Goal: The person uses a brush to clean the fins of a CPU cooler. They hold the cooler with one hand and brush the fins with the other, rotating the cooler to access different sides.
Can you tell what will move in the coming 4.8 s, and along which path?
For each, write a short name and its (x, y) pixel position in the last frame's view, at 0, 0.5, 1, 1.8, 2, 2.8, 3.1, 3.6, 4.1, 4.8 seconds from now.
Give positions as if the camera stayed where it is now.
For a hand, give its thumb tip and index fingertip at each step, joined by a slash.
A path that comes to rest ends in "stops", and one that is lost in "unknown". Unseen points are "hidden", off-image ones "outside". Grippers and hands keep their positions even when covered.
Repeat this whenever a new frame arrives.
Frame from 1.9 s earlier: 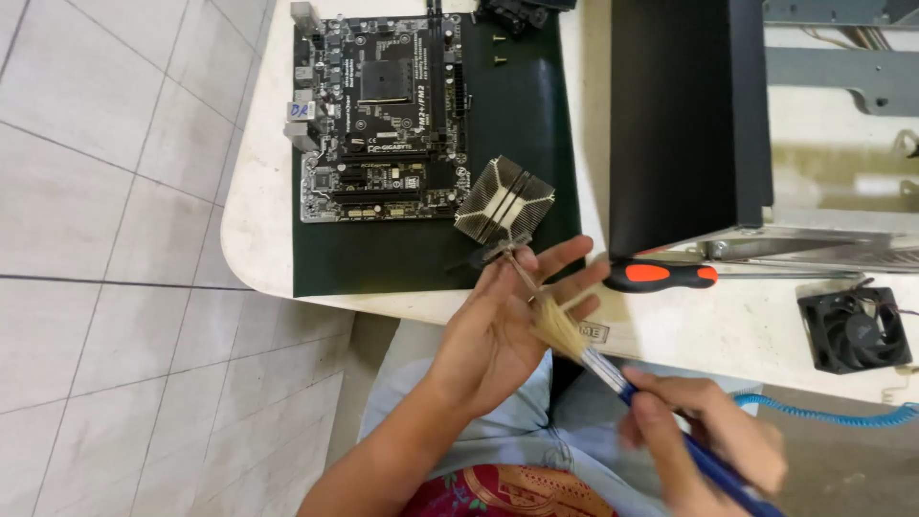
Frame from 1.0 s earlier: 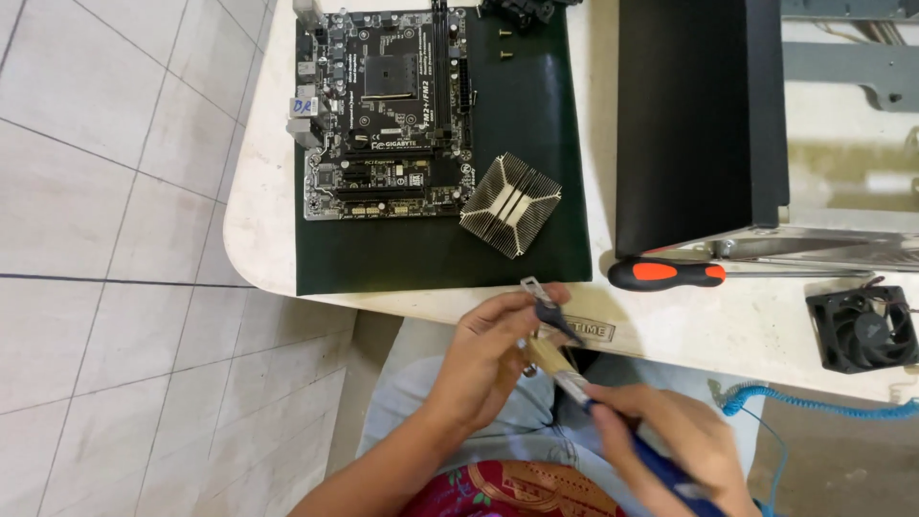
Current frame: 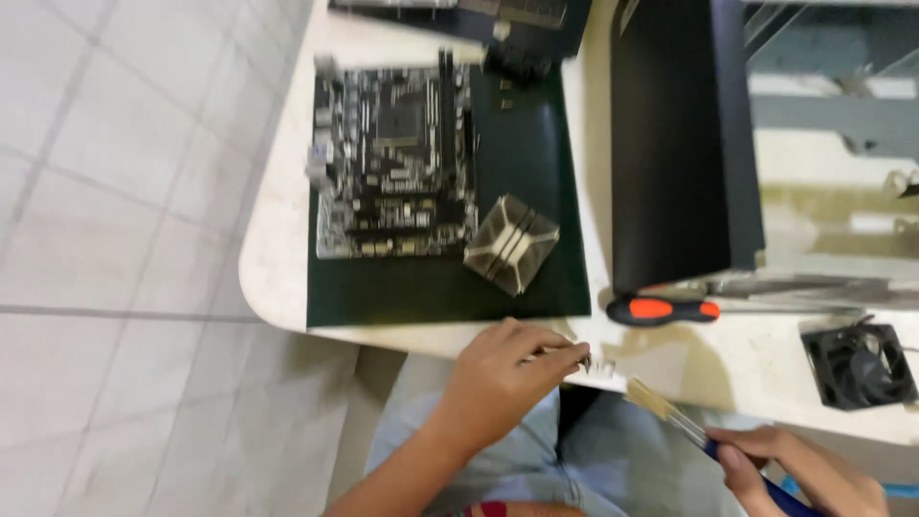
blue-handled paintbrush: (722, 454) (771, 456) (800, 459) (696, 360) (727, 339) (724, 361) (597, 329) (584, 312) (591, 355) (652, 403)
finned aluminium CPU heatsink: (511, 246) (511, 246) (511, 246) (511, 246) (511, 246) (503, 281) (523, 306) (523, 327) (525, 352) (519, 296)
metal retention clip with black lever: (572, 358) (582, 329) (662, 381) (581, 339) stops
left hand: (573, 355)/(582, 347) (572, 354)/(578, 347) (642, 411)/(651, 415) (546, 320)/(466, 220) (547, 293)/(468, 245) (502, 322)/(476, 260) (483, 326)/(498, 319) (498, 389)/(467, 313) (503, 356)/(508, 309) (504, 311)/(504, 281)
right hand: (717, 441)/(703, 454) (772, 448)/(757, 441) (815, 459)/(800, 440) (688, 381)/(680, 331) (766, 371)/(774, 320) (752, 399)/(751, 351) (551, 356)/(566, 352) (540, 356)/(575, 351) (541, 395)/(562, 398) (699, 455)/(677, 393)

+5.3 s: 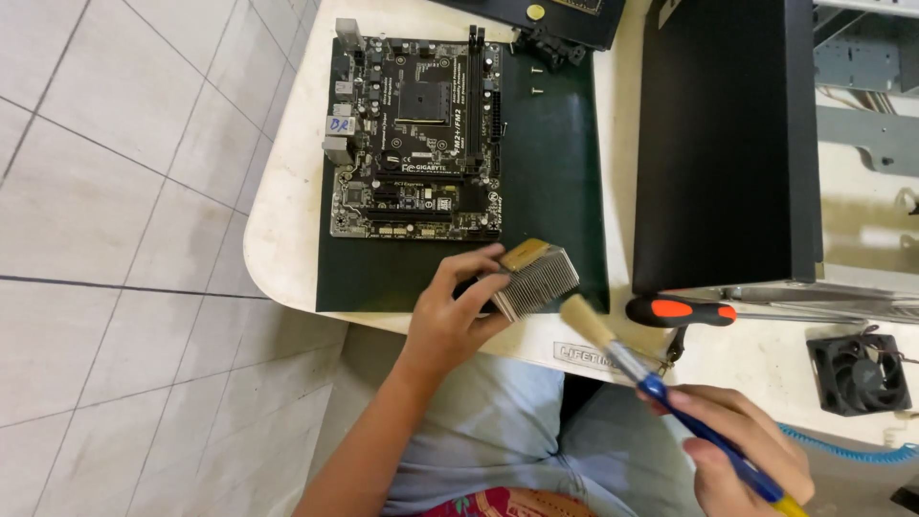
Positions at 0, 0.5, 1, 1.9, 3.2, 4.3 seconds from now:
blue-handled paintbrush: (671, 406) (647, 396) (688, 387) (723, 368) (666, 329) (644, 336)
finned aluminium CPU heatsink: (534, 279) (540, 270) (562, 273) (566, 279) (557, 263) (551, 270)
left hand: (515, 303)/(504, 280) (535, 304)/(506, 267) (557, 307)/(532, 256) (555, 309)/(542, 254) (556, 287)/(531, 237) (546, 294)/(527, 240)
right hand: (684, 431)/(666, 397) (633, 423)/(641, 388) (696, 404)/(690, 379) (701, 363)/(722, 361) (643, 332)/(656, 328) (607, 336)/(618, 310)

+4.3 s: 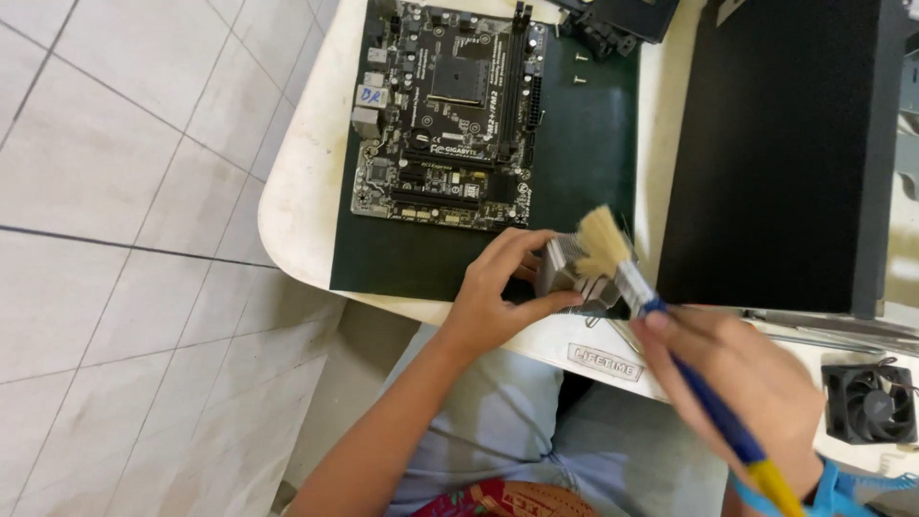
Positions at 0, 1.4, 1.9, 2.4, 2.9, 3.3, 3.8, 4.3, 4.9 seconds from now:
blue-handled paintbrush: (675, 352) (758, 331) (684, 372) (715, 337) (695, 335) (703, 328) (689, 349) (654, 358) (687, 321)
right hand: (636, 348)/(649, 322) (713, 335)/(744, 290) (661, 345)/(671, 329) (675, 312)/(699, 271) (660, 303)/(663, 279) (663, 291)/(670, 252) (650, 318)/(655, 292) (607, 333)/(606, 295) (622, 284)/(641, 248)

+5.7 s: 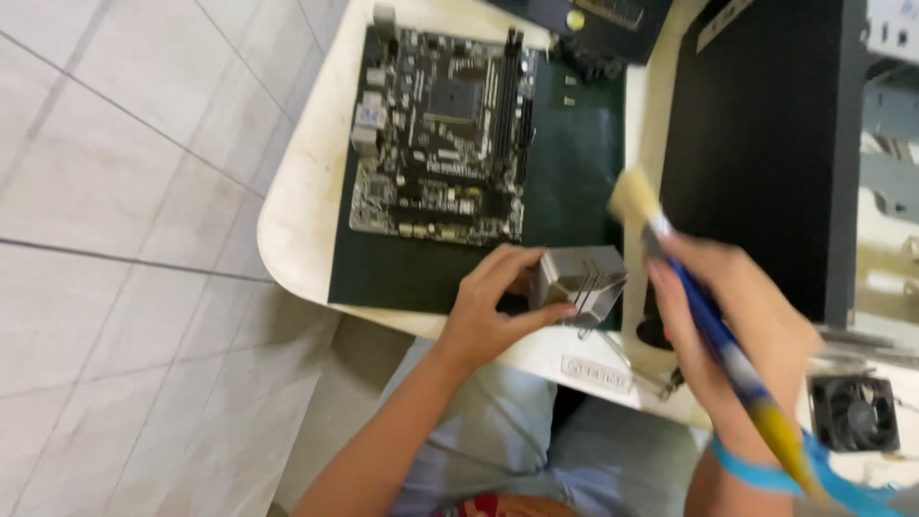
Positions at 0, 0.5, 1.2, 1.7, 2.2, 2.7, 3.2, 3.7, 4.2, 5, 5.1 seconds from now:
blue-handled paintbrush: (704, 316) (756, 396) (684, 402) (697, 403) (645, 390) (656, 401) (624, 388) (624, 378) (668, 384) (707, 374) (651, 389)
right hand: (652, 269)/(660, 249) (719, 332)/(709, 328) (638, 369)/(655, 356) (662, 371)/(676, 358) (617, 372)/(630, 357) (634, 380)/(658, 372) (597, 366)/(611, 348) (596, 359)/(609, 349) (628, 351)/(629, 352) (666, 352)/(684, 313) (606, 375)/(600, 343)

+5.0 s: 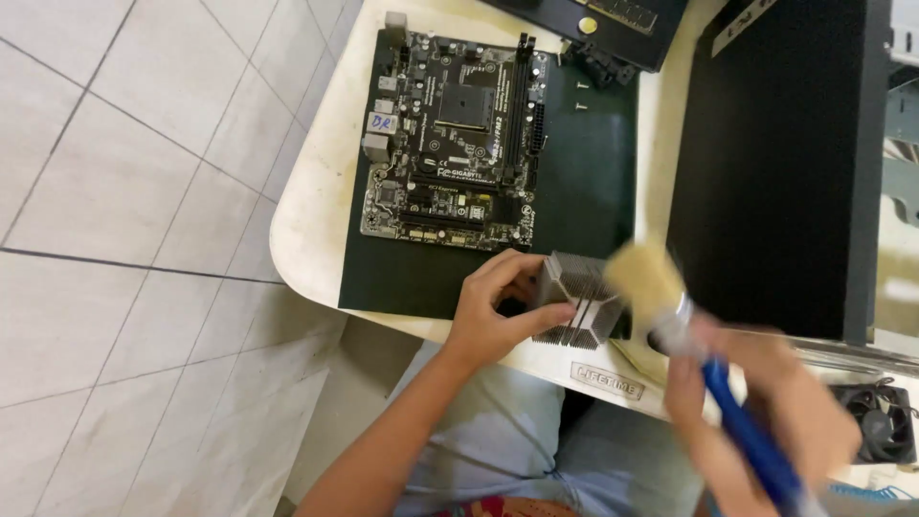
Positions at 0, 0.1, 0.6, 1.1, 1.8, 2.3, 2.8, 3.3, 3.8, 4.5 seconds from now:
blue-handled paintbrush: (721, 388) (663, 401) (703, 345) (899, 442) (702, 388) (658, 370) (676, 382) (684, 311) (733, 377) (688, 394)
finned aluminium CPU heatsink: (579, 299) (587, 301) (584, 309) (561, 276) (579, 286) stops
left hand: (570, 311)/(559, 272) (569, 317)/(563, 273) (573, 322)/(566, 280) (544, 290)/(537, 244) (571, 299)/(556, 256) (570, 306)/(558, 256) (573, 304)/(560, 256) stops
right hand: (678, 364)/(698, 325) (617, 386)/(612, 353) (659, 304)/(679, 270) (876, 420)/(904, 378) (660, 349)/(675, 325) (609, 344)/(614, 316) (627, 343)/(622, 320) (643, 264)/(656, 245) (669, 321)/(674, 305) (630, 341)/(637, 326)

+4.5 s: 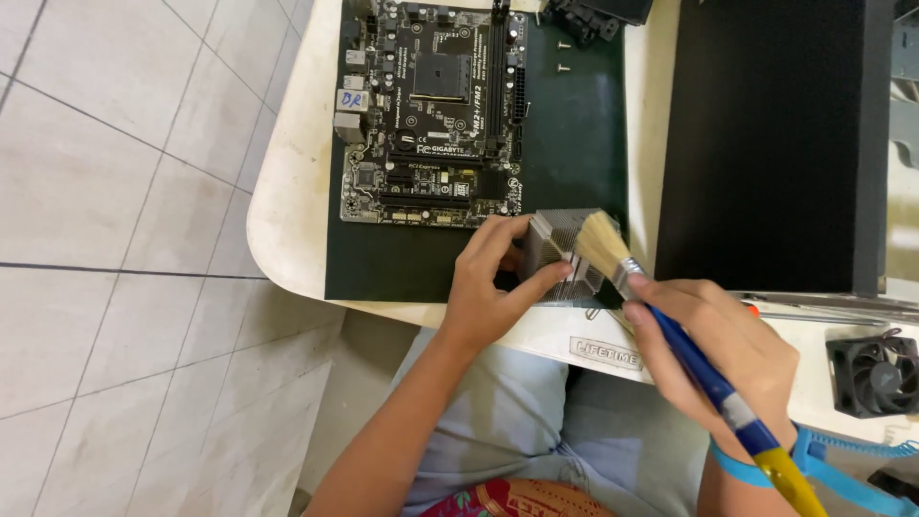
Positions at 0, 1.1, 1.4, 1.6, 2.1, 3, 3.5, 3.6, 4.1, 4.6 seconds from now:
blue-handled paintbrush: (689, 359) (724, 315) (684, 312) (694, 350) (690, 292) (683, 278) (720, 320) (727, 324) (733, 331) (722, 321)
right hand: (626, 308)/(633, 291) (686, 253)/(696, 238) (632, 262)/(640, 249) (636, 304)/(630, 296) (648, 232)/(659, 212) (637, 228)/(655, 211) (657, 270)/(653, 270) (657, 277)/(650, 275) (674, 263)/(681, 245) (675, 262)/(692, 240)

